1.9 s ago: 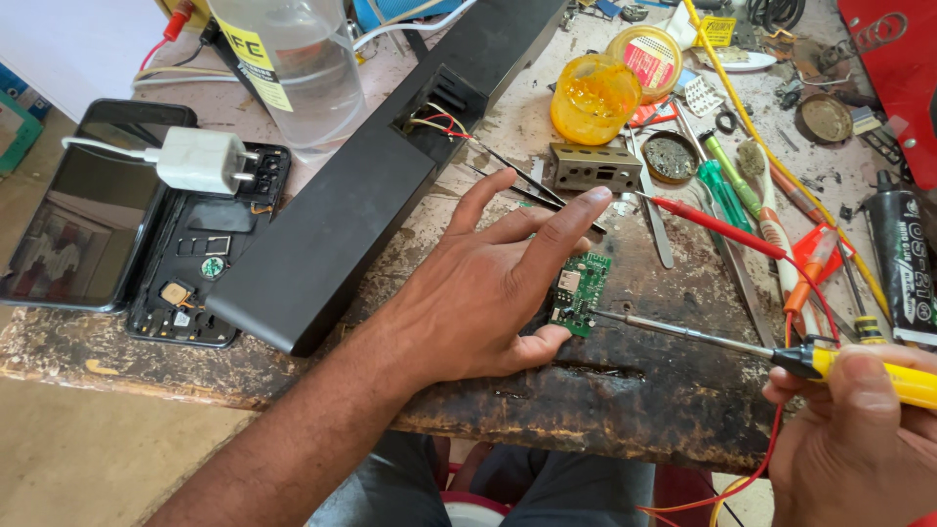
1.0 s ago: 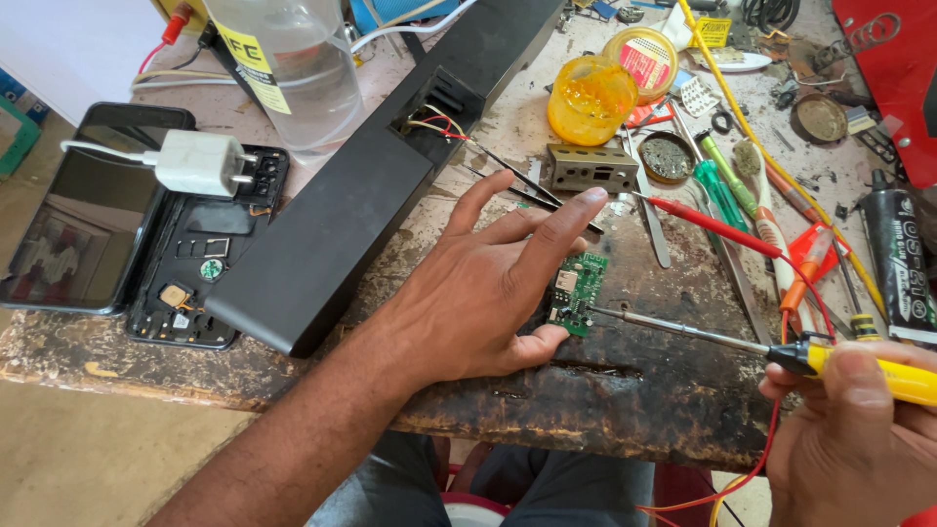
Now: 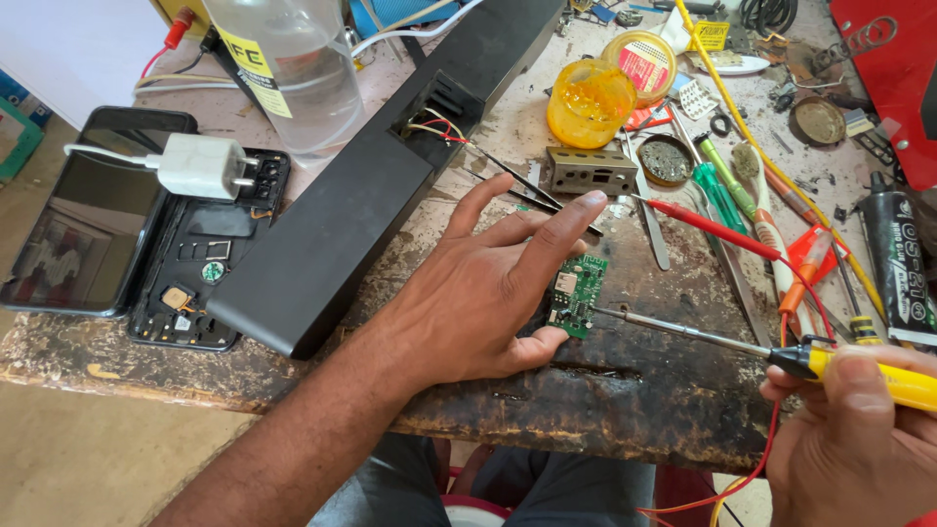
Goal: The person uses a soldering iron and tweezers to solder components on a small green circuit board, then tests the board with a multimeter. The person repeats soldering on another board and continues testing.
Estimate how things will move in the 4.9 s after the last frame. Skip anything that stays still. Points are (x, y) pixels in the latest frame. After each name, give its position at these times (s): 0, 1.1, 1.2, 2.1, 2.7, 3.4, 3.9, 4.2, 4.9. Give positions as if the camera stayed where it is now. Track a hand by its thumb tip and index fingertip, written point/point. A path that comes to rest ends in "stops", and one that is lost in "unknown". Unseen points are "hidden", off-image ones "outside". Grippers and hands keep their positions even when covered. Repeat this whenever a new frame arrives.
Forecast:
yellow soldering iron: (832, 366) (828, 364) (831, 366) outside outside outside stops
green circuit board: (575, 294) (575, 294) (578, 295) (595, 322) (595, 322) (744, 395) (846, 526) (630, 271) (624, 277)
red test probe: (713, 228) (713, 228) (713, 228) (713, 228) (713, 228) (713, 228) (713, 228) (713, 228) (711, 316)
orange test probe with indicator light: (805, 275) (805, 275) (805, 275) (805, 275) (805, 275) (805, 275) (805, 275) (805, 275) (769, 291)
left hand: (558, 344)/(591, 188) (557, 342)/(590, 187) (557, 344)/(592, 187) (589, 382)/(607, 232) (622, 320)/(640, 247) (713, 501)/(702, 231) (706, 496)/(750, 402) (641, 329)/(665, 181) (709, 348)/(765, 272)
right hand: (855, 366)/(842, 374) (853, 370)/(844, 375) (854, 371)/(842, 375) outside (928, 58)/outside (752, 395)/(803, 353) (723, 395)/(760, 351) (777, 324)/(798, 295) (793, 361)/(820, 351)

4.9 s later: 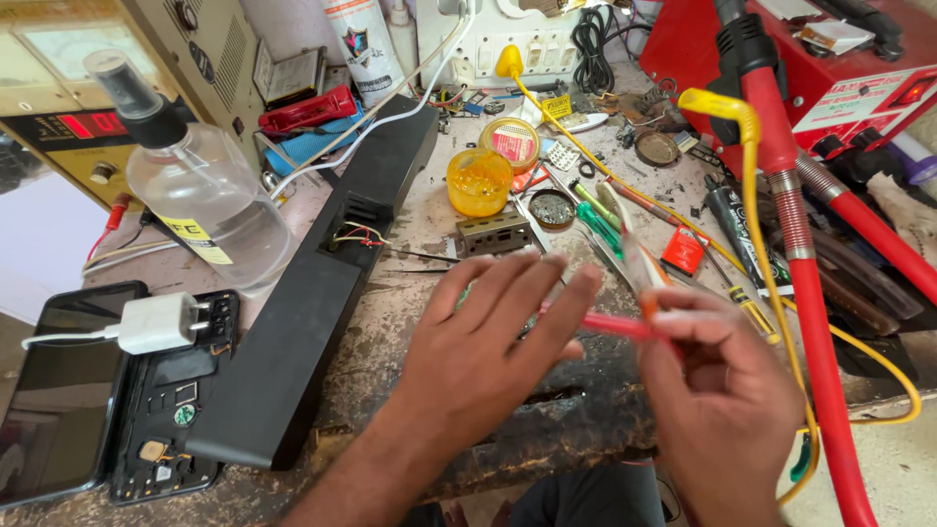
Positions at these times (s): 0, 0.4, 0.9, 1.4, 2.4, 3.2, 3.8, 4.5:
red test probe: (608, 324) (362, 293) (426, 312) (453, 327) (459, 336) stops
orange test probe with indicator light: (644, 290) (681, 408) (760, 406) (659, 315) (647, 294) stops
left hand: (567, 350)/(570, 286) (405, 268)/(415, 227) (470, 314)/(476, 299) (487, 319)/(486, 308) stops
right hand: (650, 339)/(663, 326) (683, 436)/(684, 363) (740, 367)/(741, 352) (599, 310)/(592, 298) (598, 297)/(593, 288) (595, 302)/(591, 289) (599, 308)/(594, 293) (603, 308)/(596, 293)

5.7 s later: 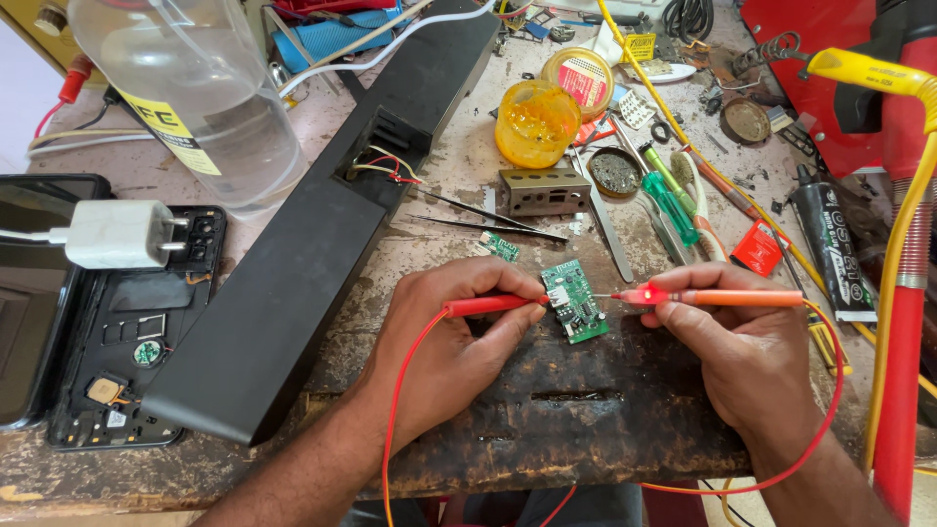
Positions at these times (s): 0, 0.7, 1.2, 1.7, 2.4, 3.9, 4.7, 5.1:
red test probe: (492, 305) (523, 367) (704, 369) (902, 372) (718, 299) (698, 286) stops
orange test probe with indicator light: (713, 297) (760, 348) (602, 486) (470, 320) (484, 295) (483, 304) stops
left hand: (535, 314)/(536, 294) (567, 369)/(575, 336) (587, 435)/(655, 392) (537, 292)/(543, 286) (555, 297)/(537, 287) (539, 308)/(534, 297) (540, 309)/(531, 279) (537, 309)/(519, 246)
right hand: (668, 304)/(662, 283) (706, 322)/(701, 293) (539, 489)/(604, 392) (878, 354)/(824, 315) (693, 304)/(688, 277) (682, 286)/(672, 277) stops

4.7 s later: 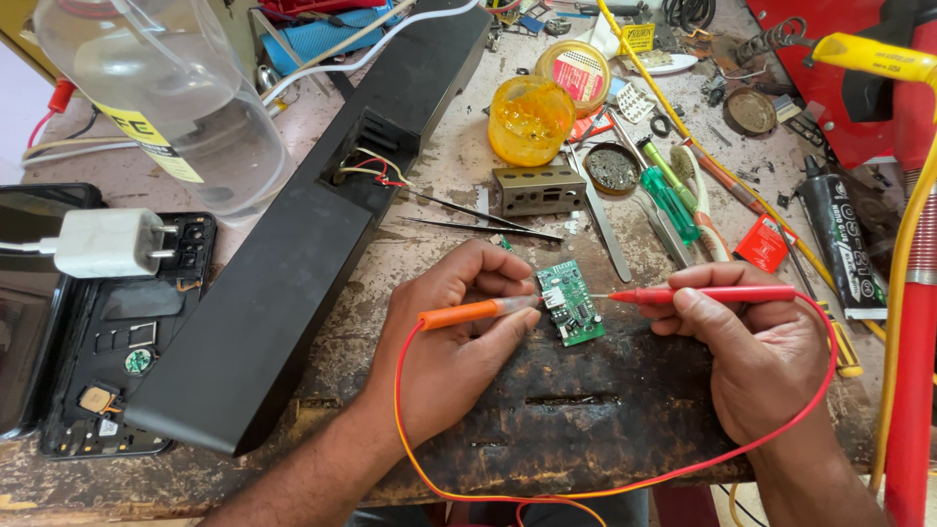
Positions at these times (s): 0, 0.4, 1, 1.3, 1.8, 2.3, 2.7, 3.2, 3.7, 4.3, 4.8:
left hand: (532, 316)/(523, 285) (530, 317)/(511, 250) stops

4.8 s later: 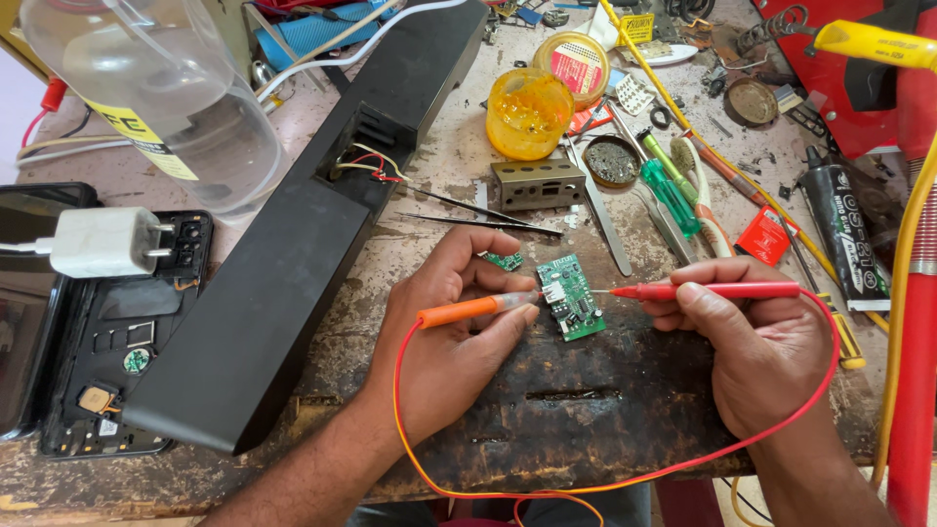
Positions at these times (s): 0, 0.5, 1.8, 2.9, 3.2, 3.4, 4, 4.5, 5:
green circuit board: (571, 297) (571, 297) (571, 297) (571, 297) (571, 297) (571, 297) (580, 306) (590, 315) (571, 340)
green circuit board: (502, 261) (502, 261) (502, 261) (502, 261) (502, 261) (500, 263) (629, 233) (612, 226) (612, 226)
red test probe: (707, 291) (708, 294) (704, 291) (702, 293) (726, 153) (722, 177) stops
orange test probe with indicator light: (473, 309) (471, 308) (471, 309) (704, 351) (734, 272) (756, 216) stops
left hand: (531, 314)/(512, 252) (531, 314)/(513, 250) (530, 314)/(511, 251) (603, 392)/(627, 337) (510, 322)/(453, 248) (497, 314)/(457, 230) (683, 278)/(635, 211) (522, 400)/(505, 381) (512, 425)/(493, 396)
right hand: (690, 289)/(678, 280) (695, 290)/(681, 284) (688, 288)/(677, 279) (741, 407)/(740, 384) (756, 208)/(765, 170) (628, 320)/(674, 263) (604, 368)/(632, 345) (555, 368)/(636, 316) (571, 358)/(613, 288)

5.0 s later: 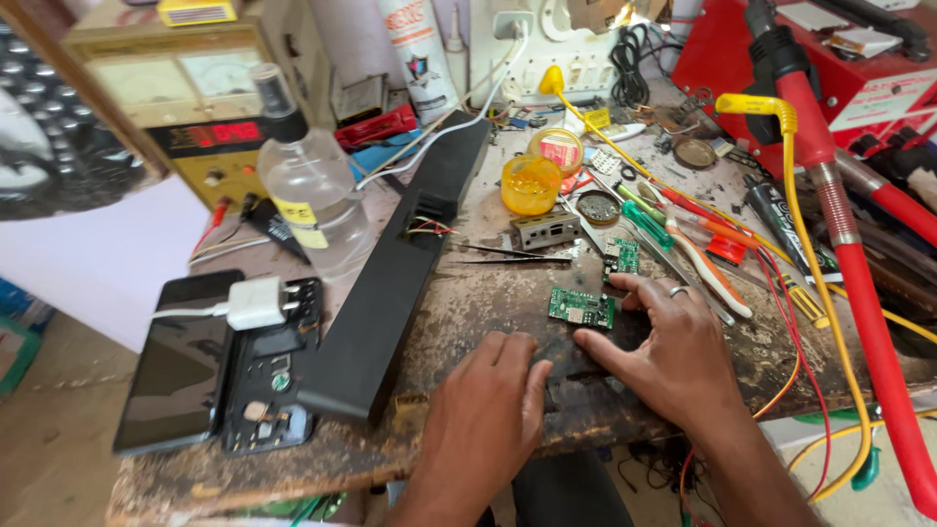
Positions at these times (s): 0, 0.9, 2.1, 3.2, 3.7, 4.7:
green circuit board: (581, 307) (581, 307) (558, 321) (512, 308) (512, 308) (525, 219)
long black speaker housing: (414, 244) (414, 244) (455, 309) (407, 256) stops
black tweezers: (517, 256) (517, 256) (517, 256) (517, 256) (504, 204) (405, 110)
left hand: (545, 369)/(530, 350) (482, 317)/(459, 271) (490, 384)/(408, 271) (486, 220)/(494, 195) (474, 202)/(491, 181) (427, 138)/(424, 120)
right hand: (588, 337)/(615, 284) (555, 311)/(604, 234) (565, 365)/(576, 276) (522, 251)/(532, 231) (538, 178)/(552, 165) (504, 237)/(502, 182)

